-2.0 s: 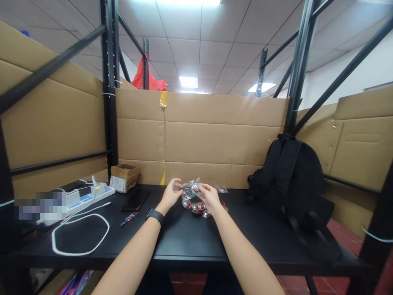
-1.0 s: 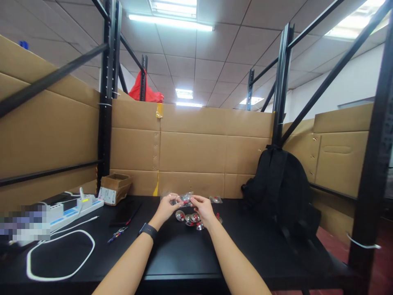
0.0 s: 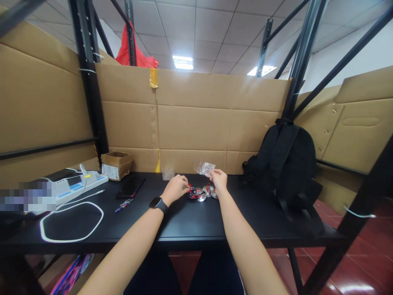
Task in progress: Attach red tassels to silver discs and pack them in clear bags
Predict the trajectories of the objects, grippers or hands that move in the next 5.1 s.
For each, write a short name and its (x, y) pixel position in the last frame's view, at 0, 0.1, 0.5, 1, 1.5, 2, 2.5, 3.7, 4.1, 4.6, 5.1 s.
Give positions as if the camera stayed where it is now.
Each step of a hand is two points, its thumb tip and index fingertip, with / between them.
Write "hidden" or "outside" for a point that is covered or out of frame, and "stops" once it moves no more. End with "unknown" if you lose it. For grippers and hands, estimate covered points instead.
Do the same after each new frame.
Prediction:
clear plastic bag: (205, 169) (205, 169) (198, 170) (191, 175) (192, 179) (190, 173) (187, 181) (182, 177) (178, 173) (174, 170) (166, 175)
left hand: (191, 190)/(190, 191) (191, 192)/(191, 192) (193, 183)/(194, 176) (188, 177)/(188, 173) (188, 179)/(189, 175) (187, 181)/(186, 168) (183, 181)/(180, 166) (180, 175)/(175, 170) (162, 178)/(154, 172) (167, 175)/(161, 170) (167, 178)/(163, 173)
right hand: (209, 171)/(212, 171) (209, 172)/(212, 172) (202, 172)/(209, 168) (193, 176)/(197, 169) (198, 175)/(197, 177) (194, 180)/(194, 168) (195, 180)/(197, 166) (186, 186)/(179, 179) (190, 175)/(188, 178) (179, 168)/(178, 168) (168, 181)/(166, 176)

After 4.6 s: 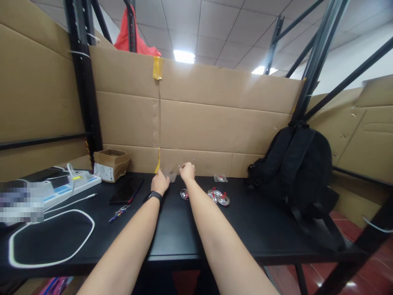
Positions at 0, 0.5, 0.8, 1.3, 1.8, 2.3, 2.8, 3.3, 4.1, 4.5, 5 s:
clear plastic bag: (176, 171) (167, 176) hidden hidden hidden hidden hidden hidden hidden hidden hidden
clear plastic bag: (220, 179) (220, 179) (220, 179) (220, 179) (216, 179) (221, 184) (209, 174) (198, 175) (200, 177) (197, 178) (201, 175)
silver disc with red tassel: (220, 179) (220, 179) (220, 179) (220, 179) (222, 181) (223, 184) (212, 176) (199, 177) (203, 180) (199, 182) (194, 180)
left hand: (168, 177)/(161, 170) (167, 180)/(163, 174) (169, 180)/(167, 175) (168, 181)/(164, 174) (170, 181)/(162, 171) (172, 178)/(162, 163) (201, 184)/(202, 177) (196, 177)/(188, 166) (199, 182)/(199, 181) (197, 183)/(196, 183) (193, 181)/(191, 181)
right hand: (182, 169)/(181, 169) (170, 183)/(166, 178) (171, 183)/(165, 179) (170, 179)/(167, 174) (215, 179)/(213, 176) (225, 189)/(223, 181) (213, 174)/(214, 170) (202, 173)/(203, 173) (208, 176)/(207, 176) (204, 179)/(204, 178) (212, 176)/(211, 174)

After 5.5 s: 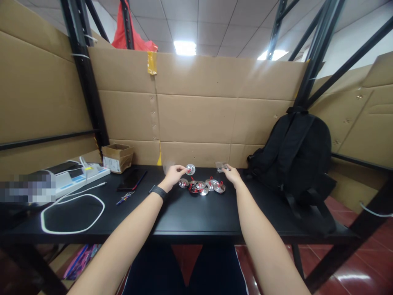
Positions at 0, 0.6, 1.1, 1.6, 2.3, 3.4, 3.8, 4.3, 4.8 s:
clear plastic bag: (221, 167) (223, 171) (224, 171) (203, 169) (171, 166) hidden hidden hidden hidden
stack of clear plastic bags: (168, 168) (168, 168) (169, 168) (170, 168) (164, 167) (159, 167) (157, 167) (162, 169) (165, 166)
silver disc with red tassel: (190, 170) (193, 181) (189, 181) stops
left hand: (189, 169)/(188, 171) (192, 177)/(190, 180) (178, 165)/(179, 164) (174, 170)/(163, 158) (172, 173)/(166, 163) (167, 175)/(161, 164) (165, 178)/(167, 174) (164, 176)/(166, 173) (168, 172)/(169, 160)
right hand: (223, 169)/(226, 166) (225, 176)/(225, 169) (224, 177)/(223, 172) (217, 166)/(216, 165) (173, 160)/(172, 165) unknown

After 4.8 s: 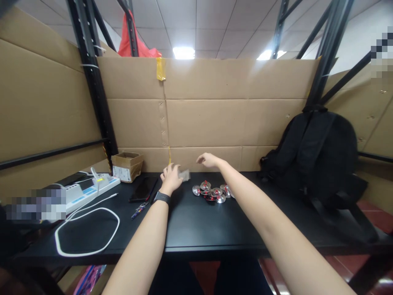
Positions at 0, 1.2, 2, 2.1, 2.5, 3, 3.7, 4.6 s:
stack of clear plastic bags: (184, 175) (199, 178) stops
silver disc: hidden (209, 186) (208, 183) (210, 181) (214, 175) (211, 179) (246, 183) hidden
left hand: (181, 179)/(181, 167) (197, 190)/(202, 190) (202, 178)/(203, 179) (206, 178)/(205, 178) (201, 174)/(202, 172) (205, 181)/(206, 181) (189, 189)/(191, 184) (197, 190)/(197, 186)
right hand: (205, 166)/(197, 165) (212, 186)/(206, 184) (205, 188)/(202, 179) (205, 188)/(203, 178) (210, 177)/(208, 168) (205, 184)/(204, 176) (245, 184)/(243, 180) (236, 179)/(235, 175)

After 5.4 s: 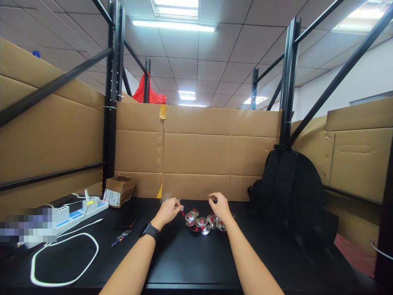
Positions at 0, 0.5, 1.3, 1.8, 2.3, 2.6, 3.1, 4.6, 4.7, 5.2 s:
silver disc with red tassel: (190, 218) (190, 218) (190, 218) (190, 218) (190, 218) (190, 218) (191, 220) (193, 204) (193, 205) (197, 203)
silver disc: (181, 209) (191, 204) (192, 205) (199, 203) (227, 210) (227, 213) hidden (229, 214) stops
small red tassel: (183, 213) (188, 204) (189, 206) (182, 207) hidden hidden hidden (168, 218) stops
left hand: (182, 206)/(180, 210) (187, 201)/(188, 204) (191, 207)/(187, 208) (182, 207)/(181, 208) (170, 215)/(172, 215) (185, 216)/(189, 211) (189, 217)/(195, 218) (195, 207)/(195, 204) (195, 207)/(195, 205) (194, 204)/(192, 206)
right hand: (210, 200)/(208, 198) (186, 211)/(188, 199) (191, 211)/(191, 201) (196, 211)/(196, 201) (228, 216)/(226, 210) (228, 219)/(226, 210) (217, 207)/(215, 201) (193, 208)/(197, 194) (193, 209)/(196, 195) (192, 207)/(196, 197)

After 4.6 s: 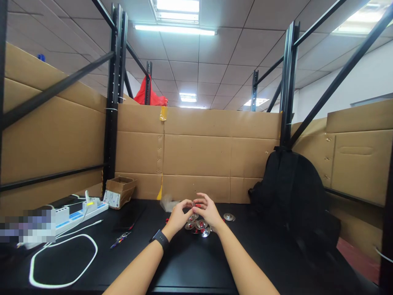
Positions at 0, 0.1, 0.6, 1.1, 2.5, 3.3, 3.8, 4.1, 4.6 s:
silver disc with red tassel: (193, 206) (193, 206) (196, 205) (197, 206) (226, 212) (229, 216) stops
silver disc with red tassel: (190, 225) (190, 225) (190, 225) (190, 225) (192, 220) (192, 208) (192, 209) (194, 206) (195, 206)
left hand: (195, 209)/(195, 206) (195, 209)/(195, 207) (194, 206)/(192, 208) (194, 207)/(191, 205) (191, 216)/(198, 216) (192, 207)/(192, 207) (193, 208)/(193, 207) (194, 208)/(192, 205) (192, 207)/(193, 208)
right hand: (193, 210)/(197, 195) (192, 211)/(196, 197) (192, 209)/(196, 199) (190, 211)/(193, 202) (225, 215)/(224, 210) (189, 215)/(189, 208) (194, 210)/(193, 207) (195, 209)/(198, 203) (191, 211)/(196, 203)

